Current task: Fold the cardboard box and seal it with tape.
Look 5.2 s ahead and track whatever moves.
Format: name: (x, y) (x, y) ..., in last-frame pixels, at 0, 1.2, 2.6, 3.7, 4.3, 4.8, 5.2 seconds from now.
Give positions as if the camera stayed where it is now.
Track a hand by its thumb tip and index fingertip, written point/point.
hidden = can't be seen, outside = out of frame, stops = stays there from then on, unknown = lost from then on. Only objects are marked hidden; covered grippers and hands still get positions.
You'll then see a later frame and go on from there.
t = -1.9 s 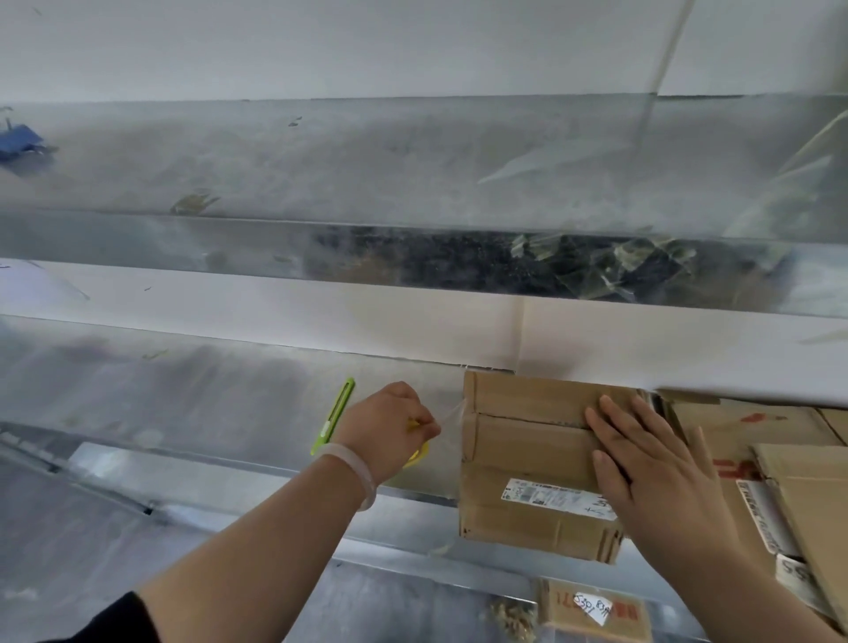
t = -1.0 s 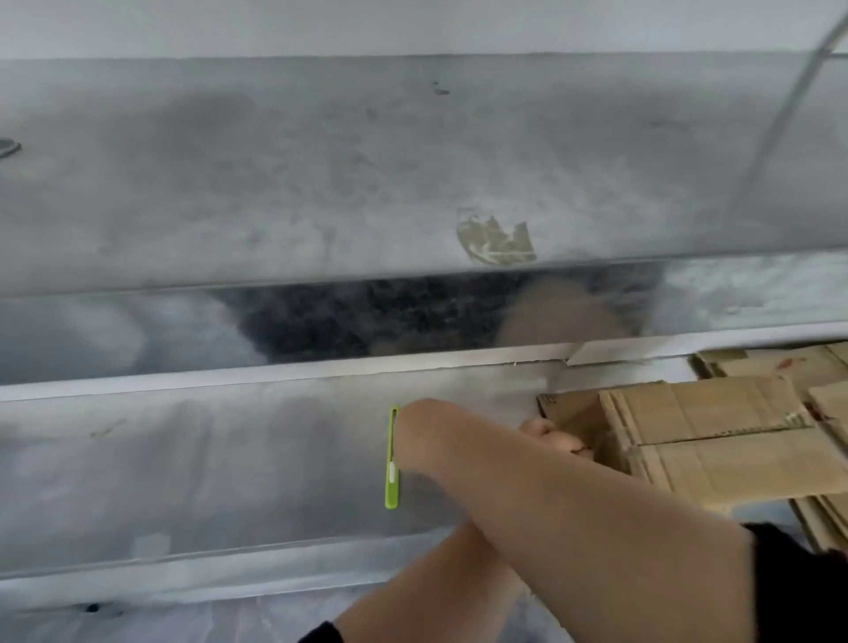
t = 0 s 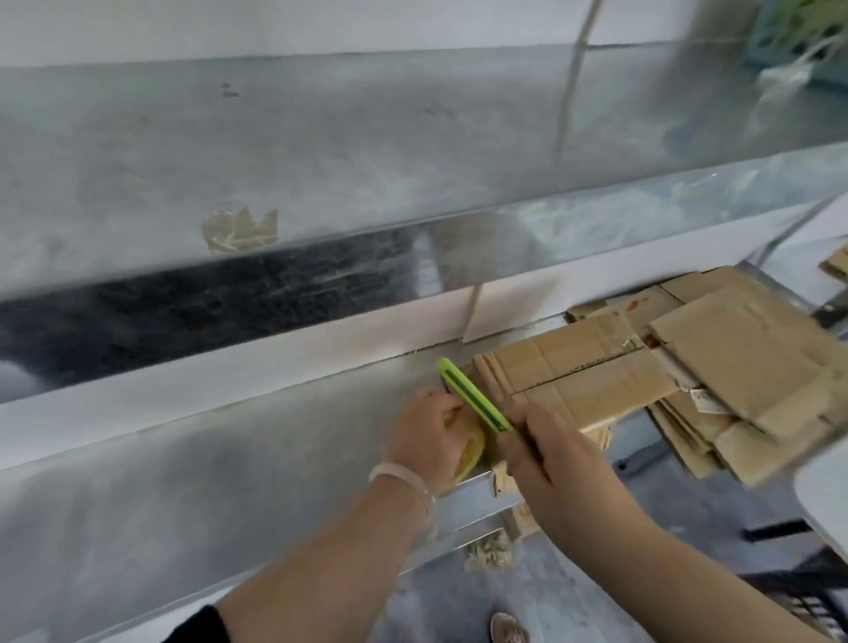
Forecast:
yellow roll of clear tape: (466, 448) (436, 434) (429, 431) (433, 439) (442, 434) (443, 433) (438, 438)
green utility knife: (477, 396) (492, 409) (473, 409) (471, 397) (478, 398) (501, 410) (505, 410)
left hand: (471, 412)/(467, 430) (450, 388)/(450, 388) (445, 383)/(446, 393) (452, 391)/(451, 403) (457, 389)/(457, 399) (463, 384)/(461, 395) (455, 392)/(457, 392)
right hand: (499, 434)/(497, 444) (499, 432)/(497, 404) (495, 463)/(482, 414) (502, 428)/(480, 380) (508, 423)/(488, 382) (508, 429)/(502, 406) (516, 426)/(505, 396)

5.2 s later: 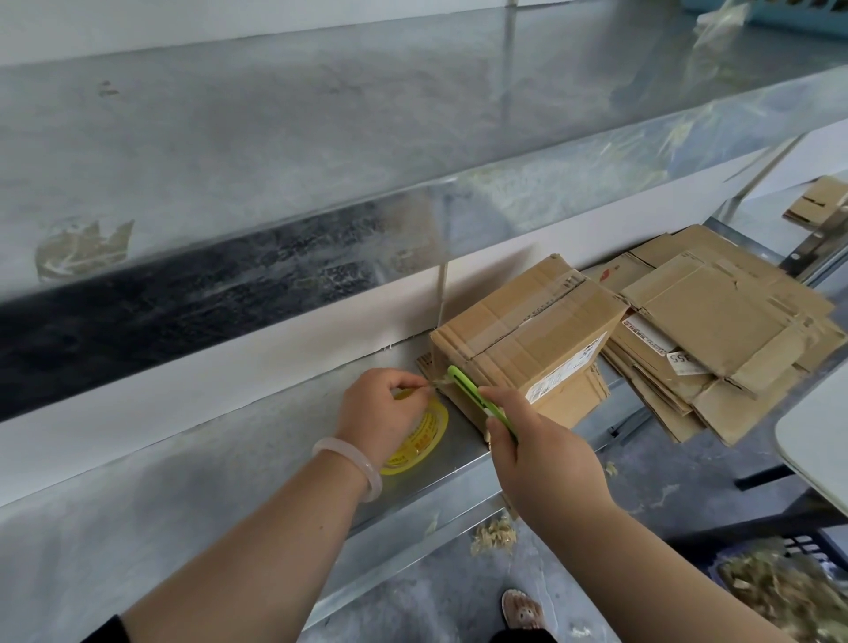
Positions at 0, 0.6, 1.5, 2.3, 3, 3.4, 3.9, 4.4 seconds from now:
brown cardboard box with white label: (527, 341) (527, 341) (527, 341) (527, 341) (585, 357) (579, 364) (598, 350) (602, 351)
yellow roll of clear tape: (416, 434) (418, 428) (376, 398) (315, 439) stops
green utility knife: (480, 398) (462, 399) (450, 410) (379, 425) (368, 416) stops
left hand: (429, 385)/(430, 385) (430, 381)/(432, 388) (386, 388)/(388, 385) (334, 435)/(338, 393) (449, 361)/(444, 354) (435, 373)/(449, 371) (434, 365)/(422, 349) (522, 364)/(496, 349)
right hand: (490, 413)/(478, 383) (498, 443)/(470, 392) (476, 430)/(457, 399) (437, 472)/(411, 481) (589, 322)/(585, 300) (582, 306)/(572, 319) (590, 300)/(575, 324) (546, 326)/(565, 279)

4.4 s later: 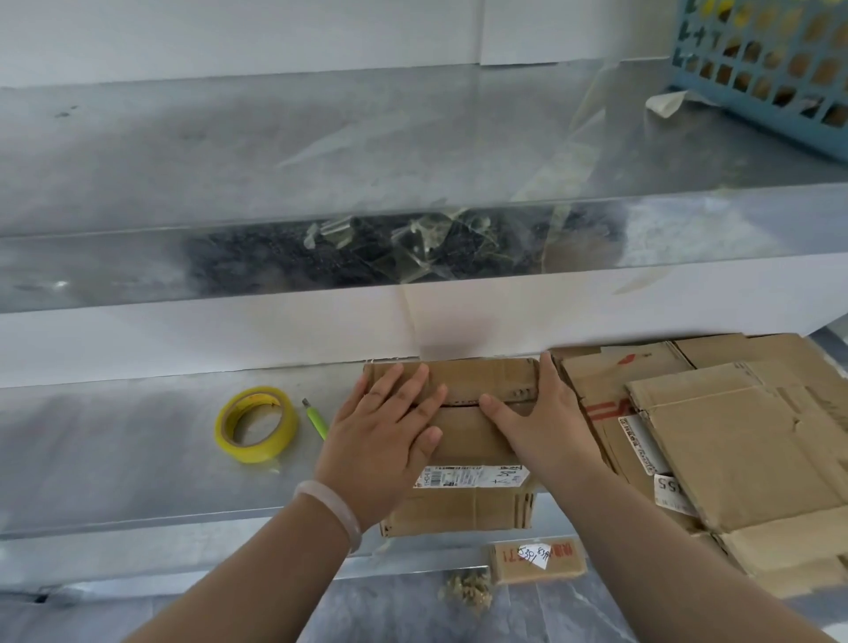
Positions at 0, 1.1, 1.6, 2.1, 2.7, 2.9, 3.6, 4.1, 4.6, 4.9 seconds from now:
brown cardboard box with white label: (457, 437) (454, 441) (459, 441) (455, 440) (455, 438) (455, 441) (455, 440) (458, 439) (475, 442) (499, 437)
left hand: (435, 422)/(435, 398) (443, 429)/(442, 401) (460, 450)/(450, 360) (453, 425)/(453, 394) (431, 431)/(439, 402) (423, 420)/(419, 379) (410, 391)/(397, 383) (380, 398)/(381, 384) (386, 369)/(380, 342) (461, 451)/(393, 382)
right hand: (484, 392)/(540, 349) (461, 457)/(466, 405) (476, 459)/(473, 357) (471, 441)/(475, 390) (475, 449)/(482, 407) (476, 441)/(498, 372) (495, 380)/(500, 385) (532, 380)/(532, 359) (554, 398)/(543, 362) (591, 423)/(592, 406)

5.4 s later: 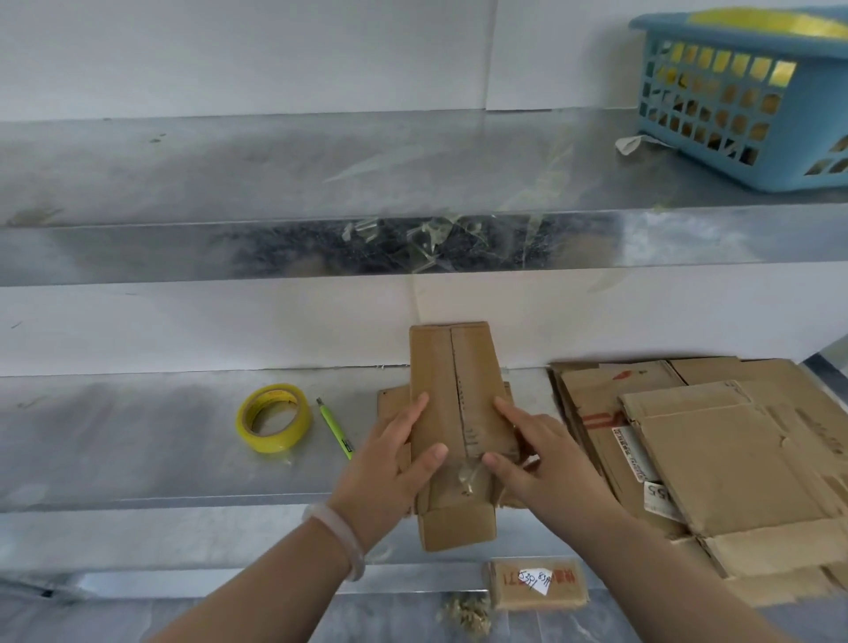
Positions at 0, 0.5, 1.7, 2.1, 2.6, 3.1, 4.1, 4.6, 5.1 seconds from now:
yellow roll of clear tape: (273, 418) (273, 418) (273, 418) (273, 418) (274, 418) (282, 395) (349, 421) (349, 460) (341, 434)
left hand: (446, 444)/(429, 393) (434, 437)/(418, 387) (455, 466)/(438, 408) (394, 484)/(376, 416) (261, 474)/(269, 449) (289, 418)/(298, 408) (363, 441)/(374, 401) (365, 432)/(381, 409) (350, 433)/(384, 409)
right hand: (485, 452)/(495, 392) (480, 451)/(476, 397) (466, 474)/(482, 407) (455, 476)/(478, 385) (322, 472)/(310, 423) (298, 411)/(314, 378) (380, 414)/(379, 424) (416, 402)/(412, 416) (464, 401)/(462, 412)

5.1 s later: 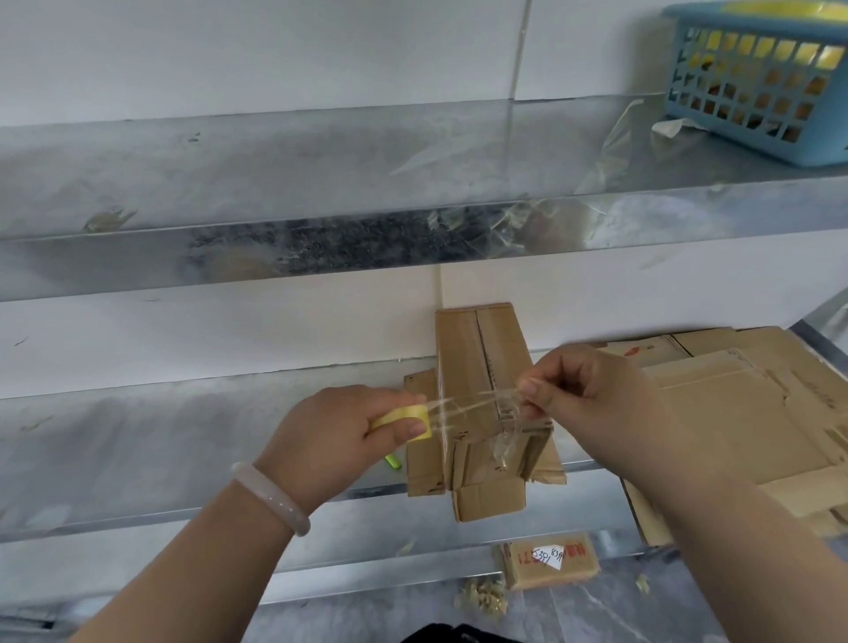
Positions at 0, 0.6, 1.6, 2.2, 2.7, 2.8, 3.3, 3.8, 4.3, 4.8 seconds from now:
yellow roll of clear tape: (401, 423) (421, 416) (425, 441) (414, 454) (417, 435) (420, 445) (420, 444) (423, 446) (435, 448) (429, 453)
left hand: (421, 419)/(437, 396) (439, 402)/(453, 387) (449, 425)/(447, 410) (446, 445)/(446, 440) (439, 424)/(441, 428) (441, 417)/(442, 430) (441, 427)/(438, 427) (443, 431)/(436, 430) (448, 431)/(444, 434) (440, 432)/(445, 437)
right hand: (519, 382)/(520, 392) (529, 417)/(508, 408) (552, 396)/(554, 407) (584, 395)/(583, 406) (582, 400)/(582, 415) (582, 406)/(581, 420) (565, 415)/(564, 425) (548, 428)/(540, 434) (544, 431)/(529, 433) (564, 401)/(565, 390)

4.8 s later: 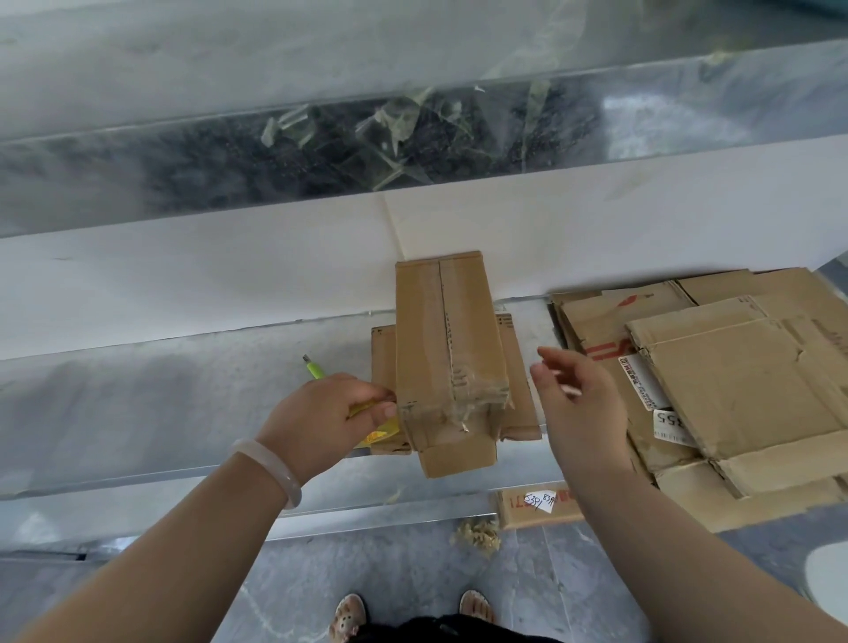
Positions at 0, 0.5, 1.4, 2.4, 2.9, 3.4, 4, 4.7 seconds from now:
yellow roll of clear tape: (374, 424) (359, 428) (328, 428) (369, 426) (373, 426) (377, 426) (342, 459) (356, 444)
green utility knife: (314, 370) (314, 370) (314, 370) (314, 370) (305, 333) (293, 287) (391, 462) (392, 430)
left hand: (392, 399)/(400, 403) (388, 405)/(396, 391) (367, 418)/(370, 395) (390, 402)/(388, 410) unknown
right hand: (533, 363)/(534, 350) (437, 396)/(426, 383) (437, 396)/(426, 385) (378, 357)/(397, 381) unknown

